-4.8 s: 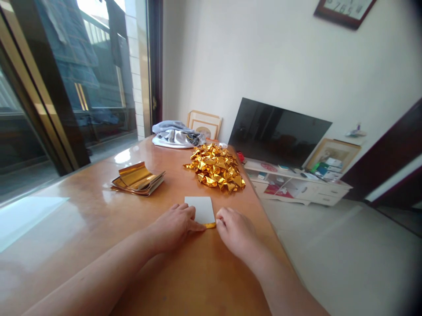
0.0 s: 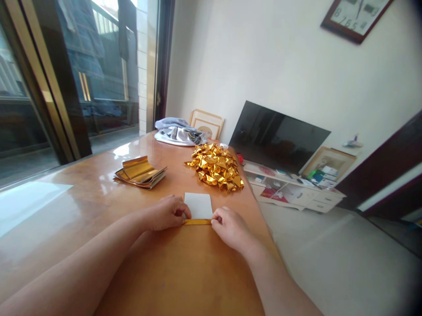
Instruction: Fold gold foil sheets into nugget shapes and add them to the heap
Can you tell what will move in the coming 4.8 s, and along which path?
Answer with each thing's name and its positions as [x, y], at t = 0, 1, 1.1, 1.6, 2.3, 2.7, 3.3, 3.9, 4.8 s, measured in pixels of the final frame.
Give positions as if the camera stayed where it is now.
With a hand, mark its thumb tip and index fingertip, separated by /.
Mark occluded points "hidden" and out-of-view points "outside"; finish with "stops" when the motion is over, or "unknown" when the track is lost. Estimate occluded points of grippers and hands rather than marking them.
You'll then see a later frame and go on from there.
gold foil sheet with white back: [198, 208] [195, 196] [191, 193] [194, 201] [199, 206] stops
left hand: [181, 221]/[190, 221] [194, 200]/[193, 199] [190, 199]/[189, 199] [194, 215]/[198, 219] [188, 220]/[189, 224] [186, 216]/[184, 220] [184, 215]/[182, 219] [185, 217]/[181, 218] [185, 218]/[200, 223]
right hand: [216, 220]/[215, 223] [208, 211]/[206, 213] [210, 209]/[209, 212] [208, 219]/[207, 213] [210, 221]/[208, 224] [208, 219]/[207, 220] stops

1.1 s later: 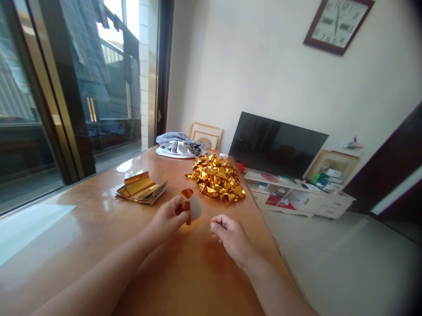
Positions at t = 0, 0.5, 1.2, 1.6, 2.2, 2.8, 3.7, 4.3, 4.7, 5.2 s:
gold foil sheet with white back: [192, 207] [196, 216] [201, 221] stops
left hand: [191, 214]/[190, 214] [196, 231]/[200, 234] [190, 237]/[191, 240] [188, 232]/[186, 236] [186, 231]/[184, 235] [187, 233]/[183, 235] [187, 234]/[203, 239] [190, 235]/[204, 244] stops
right hand: [212, 223]/[211, 226] [211, 234]/[209, 228] [213, 236]/[211, 239] [211, 233]/[210, 235] [212, 235]/[211, 232] [212, 236]/[210, 232] [213, 235]/[212, 233] [219, 234]/[218, 234] [220, 255]/[207, 240] [220, 241]/[217, 242]

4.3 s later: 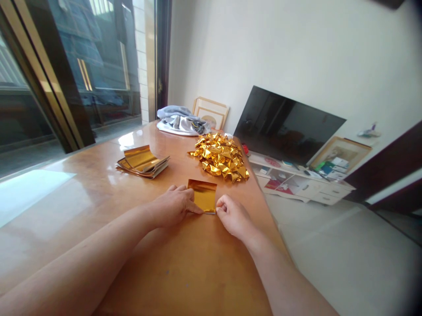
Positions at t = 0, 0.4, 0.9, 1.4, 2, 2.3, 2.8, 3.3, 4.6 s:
left hand: [191, 209]/[205, 217] [192, 210]/[204, 218] [192, 210]/[203, 218] [187, 209]/[200, 214] [184, 209]/[192, 211] stops
right hand: [220, 210]/[218, 210] [219, 228]/[207, 214] [220, 216]/[217, 216] [198, 226]/[203, 217] [188, 231]/[198, 216] [188, 234]/[198, 216] [183, 237]/[195, 216] [174, 247]/[187, 215] [217, 209]/[215, 211]

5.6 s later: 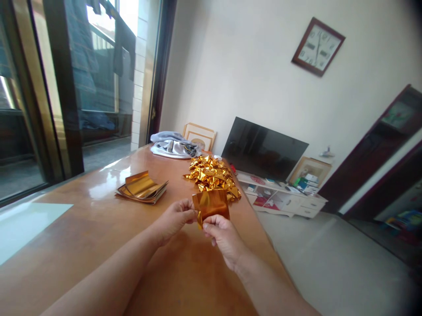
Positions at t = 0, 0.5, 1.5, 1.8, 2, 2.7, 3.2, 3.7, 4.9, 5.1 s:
gold foil sheet with white back: [210, 206] [210, 209] [207, 226] [207, 230] [206, 231] [205, 229] [205, 230] [205, 230] [209, 228] [210, 229]
left hand: [201, 214]/[198, 213] [193, 213]/[194, 214] [205, 243]/[205, 247] [195, 246]/[196, 250] [192, 243]/[193, 250] [194, 234]/[187, 240] [193, 238]/[187, 240] [192, 236]/[185, 239] [200, 241]/[211, 248] [200, 241]/[211, 248]
right hand: [205, 225]/[206, 225] [226, 211]/[219, 213] [219, 245]/[216, 248] [220, 247]/[216, 251] [220, 244]/[216, 249] [217, 236]/[217, 239] [216, 238]/[217, 239] [217, 238]/[217, 239] [226, 238]/[227, 239] [229, 237]/[226, 237]

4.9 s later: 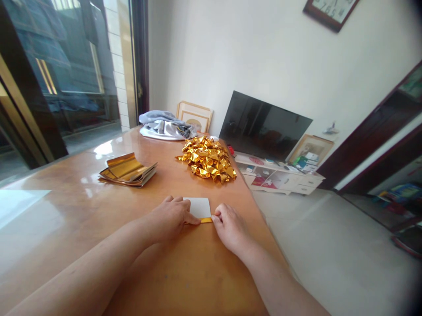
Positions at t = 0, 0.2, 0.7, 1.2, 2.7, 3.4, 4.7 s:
left hand: [188, 221]/[201, 227] [189, 221]/[201, 227] [191, 222]/[200, 226] [187, 221]/[198, 226] [179, 220]/[186, 221] [178, 219]/[185, 221] [181, 196]/[180, 199]
right hand: [217, 217]/[218, 218] [220, 216]/[217, 217] [210, 233]/[212, 225] [209, 234]/[203, 226] [202, 237]/[194, 226] [220, 231]/[214, 225] [206, 224]/[205, 222]

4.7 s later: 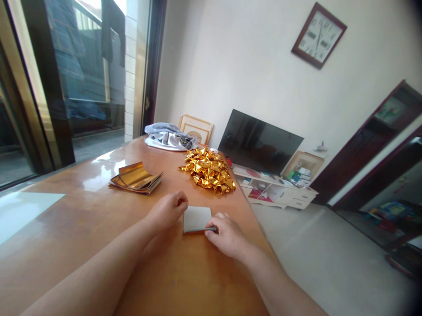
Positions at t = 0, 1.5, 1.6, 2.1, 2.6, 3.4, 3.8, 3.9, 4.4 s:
gold foil sheet with white back: [196, 219] [200, 234] [199, 235] [195, 241] [194, 241] [196, 238] [199, 230] [201, 226] [196, 225]
left hand: [187, 204]/[185, 207] [199, 215]/[201, 214] [196, 217]/[199, 214] [188, 223]/[198, 213] [185, 224]/[191, 229] [196, 247]/[193, 231] [197, 240]/[192, 234] [197, 231]/[191, 234] [195, 226]/[189, 229]
right hand: [209, 233]/[208, 230] [211, 225]/[214, 217] [212, 226]/[214, 217] [208, 230]/[203, 227] [207, 232]/[201, 227] [212, 254]/[208, 246] [212, 239]/[210, 241] [212, 233]/[210, 235] [202, 235]/[199, 232]

